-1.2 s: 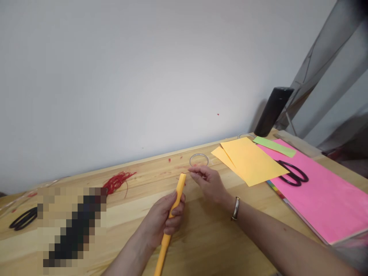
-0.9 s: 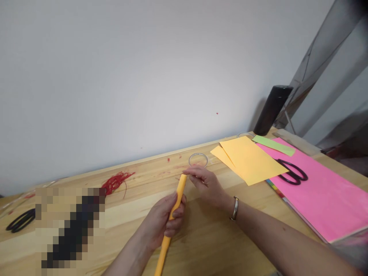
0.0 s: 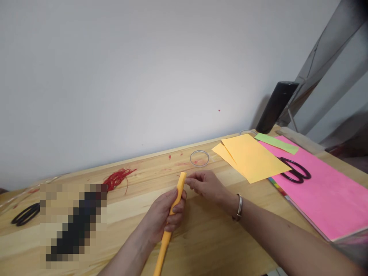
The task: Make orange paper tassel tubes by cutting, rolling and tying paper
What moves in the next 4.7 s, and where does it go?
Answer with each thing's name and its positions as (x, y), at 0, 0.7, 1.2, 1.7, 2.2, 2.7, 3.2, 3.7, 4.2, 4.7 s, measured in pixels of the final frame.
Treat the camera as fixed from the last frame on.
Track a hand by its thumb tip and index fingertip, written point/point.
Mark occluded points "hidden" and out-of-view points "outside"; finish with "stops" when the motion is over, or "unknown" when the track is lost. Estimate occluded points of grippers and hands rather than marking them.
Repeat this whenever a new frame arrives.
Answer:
rolled orange paper tube: (168, 227) (172, 232) (173, 226) (162, 228) (162, 225) (161, 226) (158, 228) (160, 233) stops
thin white tape roll: (200, 158) (200, 158) (200, 158) (200, 158) (200, 158) (199, 158) (192, 173) (189, 183) stops
short piece of red string: (186, 177) (182, 178) (181, 177) (181, 183) (181, 182) (181, 182) (178, 181) (174, 180) (171, 179) (170, 179)
left hand: (179, 187)/(185, 196) (186, 195)/(185, 207) (187, 194)/(185, 205) (176, 185)/(177, 194) (176, 186)/(177, 194) (174, 185)/(177, 193) (172, 183)/(174, 190) (177, 186)/(179, 194) (180, 188)/(179, 196) (180, 187)/(177, 196)
right hand: (185, 179)/(187, 187) (183, 184)/(191, 193) (180, 186)/(188, 195) (211, 140)/(210, 145) (213, 151)/(206, 153) (210, 157)/(207, 160) (188, 172)/(194, 179) (184, 176)/(199, 182) (181, 174)/(196, 183) (181, 180)/(189, 189)

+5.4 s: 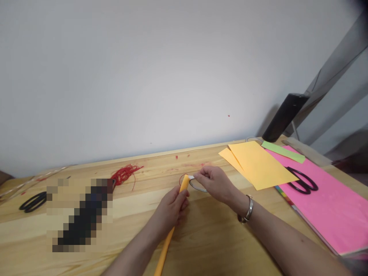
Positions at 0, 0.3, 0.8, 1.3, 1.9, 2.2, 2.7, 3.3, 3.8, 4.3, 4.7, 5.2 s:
rolled orange paper tube: (172, 228) (172, 230) (172, 231) (173, 231) (171, 228) (171, 225) (168, 221) (168, 217) (169, 219) (178, 226) (179, 231) (176, 224)
thin white tape roll: (199, 184) (199, 185) (198, 187) (198, 184) (196, 188) (196, 188) (196, 186) (203, 181) (212, 185) (226, 205) (225, 201) (225, 201)
short piece of red string: (181, 179) (180, 180) (179, 180) (181, 181) hidden hidden hidden hidden hidden hidden hidden (204, 185)
left hand: (190, 188)/(187, 197) (189, 189)/(187, 197) (189, 191)/(187, 200) (190, 191)/(188, 202) (187, 185)/(187, 195) (184, 184)/(187, 193) (174, 183)/(178, 189) (175, 179)/(177, 184) (180, 183)/(181, 190) (192, 198)/(194, 206) (192, 198)/(201, 205) (191, 193)/(196, 197)
right hand: (194, 174)/(204, 183) (194, 175)/(202, 185) (192, 176)/(201, 187) (194, 179)/(203, 188) (189, 175)/(194, 191) (189, 176)/(192, 190) (192, 178)/(195, 188) (197, 181)/(206, 191) (206, 179)/(219, 191) (202, 187)/(194, 180) (202, 190)/(200, 191) (205, 179)/(202, 172)

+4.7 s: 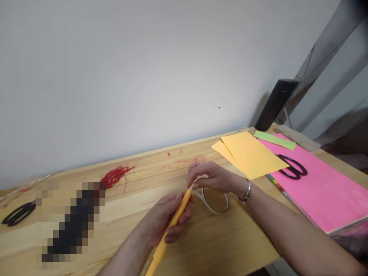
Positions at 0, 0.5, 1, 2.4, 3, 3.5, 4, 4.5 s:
rolled orange paper tube: (168, 232) (167, 224) (162, 224) (160, 232) (161, 232) (166, 231) (161, 232) (160, 226)
thin white tape roll: (215, 198) (215, 198) (204, 191) (211, 177) (215, 152) (176, 160) (159, 186) (155, 182)
short piece of red string: hidden (194, 182) (188, 177) (186, 172) (187, 175) (194, 187) (185, 183) (177, 171)
left hand: (183, 196)/(192, 202) (182, 191)/(187, 195) (178, 186)/(182, 192) (174, 181)/(178, 187) (178, 186)/(181, 192) (185, 191)/(189, 196) (179, 186)/(184, 190) (175, 181)/(179, 184)
right hand: (191, 187)/(190, 189) (194, 176)/(193, 169) (216, 201)/(218, 206) (219, 174)/(217, 178) (219, 143)/(217, 148) (175, 147)/(167, 155) (156, 159)/(147, 159) (175, 179)/(179, 186)

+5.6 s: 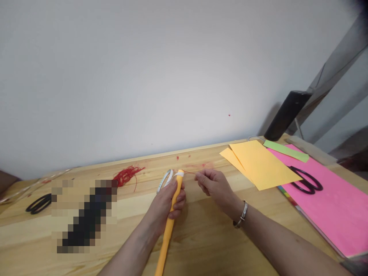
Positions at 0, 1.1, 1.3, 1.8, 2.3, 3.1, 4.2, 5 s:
short piece of red string: (190, 173) (190, 181) (191, 181) (191, 184) (193, 185) (191, 185) hidden (189, 180)
left hand: (179, 177)/(184, 187) (183, 181)/(186, 190) (182, 181)/(185, 190) (182, 181)/(186, 191) (183, 181)/(187, 190) (183, 181)/(187, 190) (185, 181)/(189, 193) (184, 182)/(189, 193)
right hand: (196, 173)/(198, 182) (180, 169)/(189, 175) (180, 161)/(196, 172) (179, 160)/(180, 172) (181, 153)/(187, 175) (176, 159)/(182, 174) (171, 174)/(171, 173) (172, 174)/(166, 173)

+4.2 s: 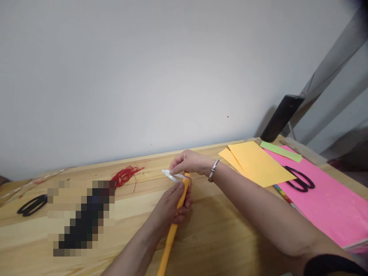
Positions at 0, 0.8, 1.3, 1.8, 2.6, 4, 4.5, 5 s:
thin white tape roll: (171, 176) (168, 175) (175, 176) (168, 181) (172, 179) (181, 169) stops
short piece of red string: hidden (190, 180) (194, 183) (191, 182) (185, 180) (198, 166) (188, 175) hidden
left hand: (187, 180)/(191, 192) (186, 181)/(191, 192) (189, 185)/(193, 196) (179, 179)/(185, 188) (177, 175)/(180, 194) (175, 175)/(180, 195) (172, 174)/(180, 193) (171, 176)/(183, 197)
right hand: (173, 174)/(173, 173) (173, 174)/(168, 172) (171, 150)/(171, 157) (185, 178)/(179, 176) (188, 181)/(192, 190) (212, 158)/(218, 164) (209, 156)/(206, 155) (190, 181)/(182, 172)

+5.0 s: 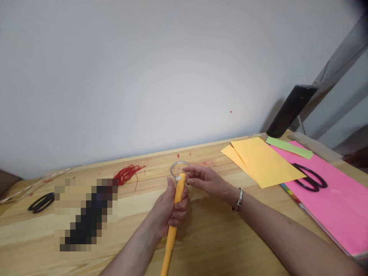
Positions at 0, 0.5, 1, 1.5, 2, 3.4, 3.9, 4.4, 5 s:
rolled orange paper tube: (173, 227) (174, 229) (179, 226) (181, 223) stops
left hand: (170, 175)/(183, 197) (177, 178)/(186, 203) (190, 186)/(194, 197) (196, 190)/(196, 193) (189, 185)/(192, 194) (190, 187)/(194, 196) stops
right hand: (189, 181)/(181, 171) (185, 190)/(184, 191) (186, 183)/(189, 188) (188, 180)/(192, 186) (187, 181)/(191, 187) (196, 171)/(197, 172) (198, 169)/(203, 175) (198, 167)/(203, 175) (197, 172)/(201, 175)

